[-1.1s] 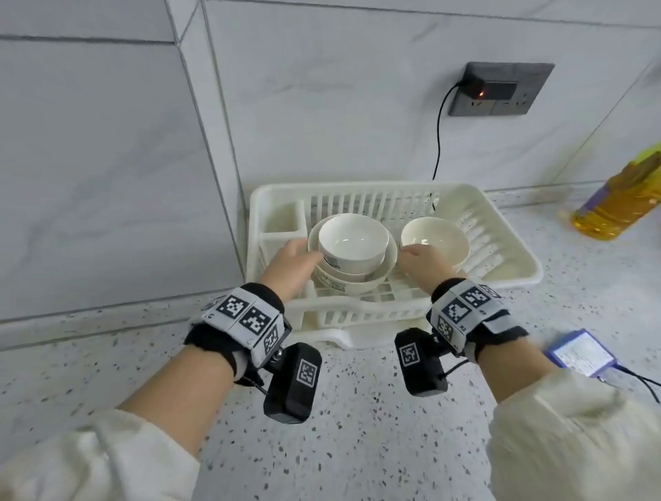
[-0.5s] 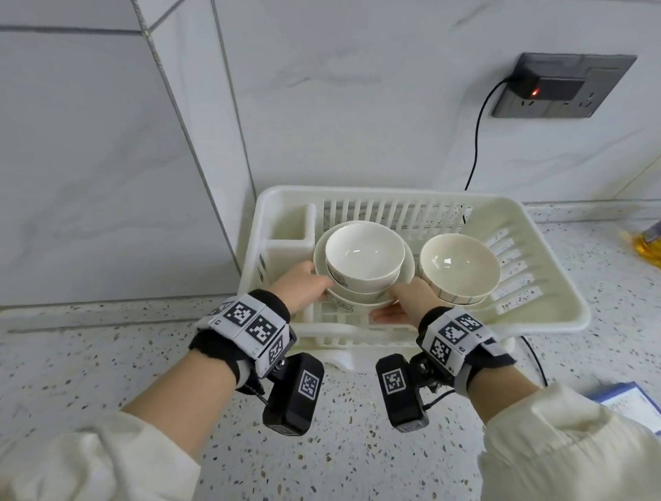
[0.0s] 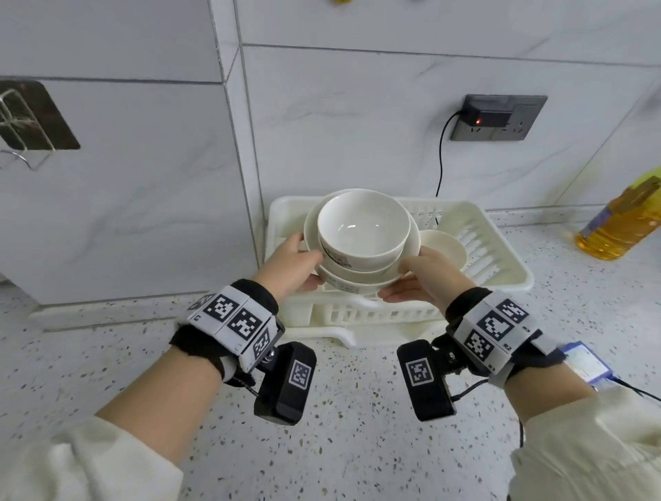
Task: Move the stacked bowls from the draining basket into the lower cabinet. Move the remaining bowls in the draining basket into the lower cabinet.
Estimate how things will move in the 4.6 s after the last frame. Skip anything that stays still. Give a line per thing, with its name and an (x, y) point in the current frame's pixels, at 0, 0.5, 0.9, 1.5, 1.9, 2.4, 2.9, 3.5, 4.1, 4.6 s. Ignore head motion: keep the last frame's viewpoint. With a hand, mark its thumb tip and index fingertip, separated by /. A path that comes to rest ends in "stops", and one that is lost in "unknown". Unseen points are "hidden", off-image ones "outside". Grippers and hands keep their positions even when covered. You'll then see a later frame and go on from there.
stack of white bowls: (362, 240) (381, 490) outside outside outside outside outside stops
stack of cream striped bowls: (444, 249) (444, 249) (444, 249) (444, 249) (444, 249) (444, 249) (444, 249) (444, 249) (444, 249) (435, 259)
left hand: (324, 254)/(320, 232) (303, 455)/(317, 411) outside outside outside outside/(290, 499) outside outside (401, 323)/(402, 302) (423, 257)/(404, 245)
right hand: (404, 272)/(386, 259) outside outside outside outside outside/(344, 497) outside outside (498, 326)/(482, 308) (458, 264)/(456, 266)

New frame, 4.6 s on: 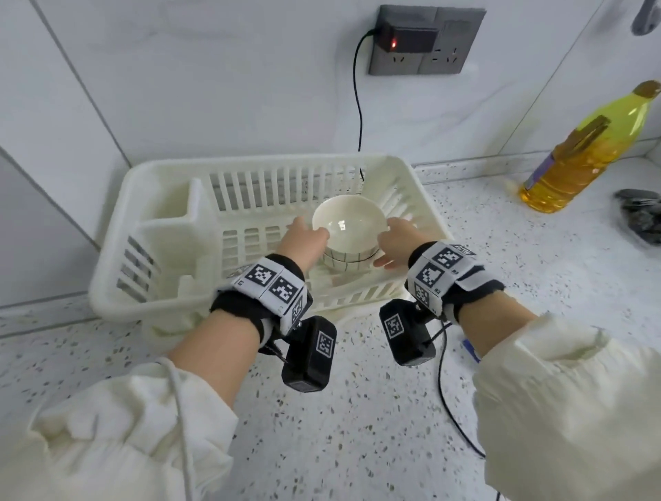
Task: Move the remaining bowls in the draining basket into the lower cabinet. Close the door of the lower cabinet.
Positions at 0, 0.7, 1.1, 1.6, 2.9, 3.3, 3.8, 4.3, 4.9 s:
stack of cream striped bowls: (349, 232) (342, 201) (310, 290) outside (333, 487) (327, 459) outside stops
left hand: (327, 233)/(311, 217) (309, 226)/(299, 196) (246, 327)/(243, 265) outside (313, 497)/(307, 472) (312, 470)/(308, 443) outside outside outside
right hand: (374, 237)/(377, 238) (380, 222)/(367, 213) (367, 335)/(357, 304) outside outside (342, 469)/(344, 451) outside outside outside

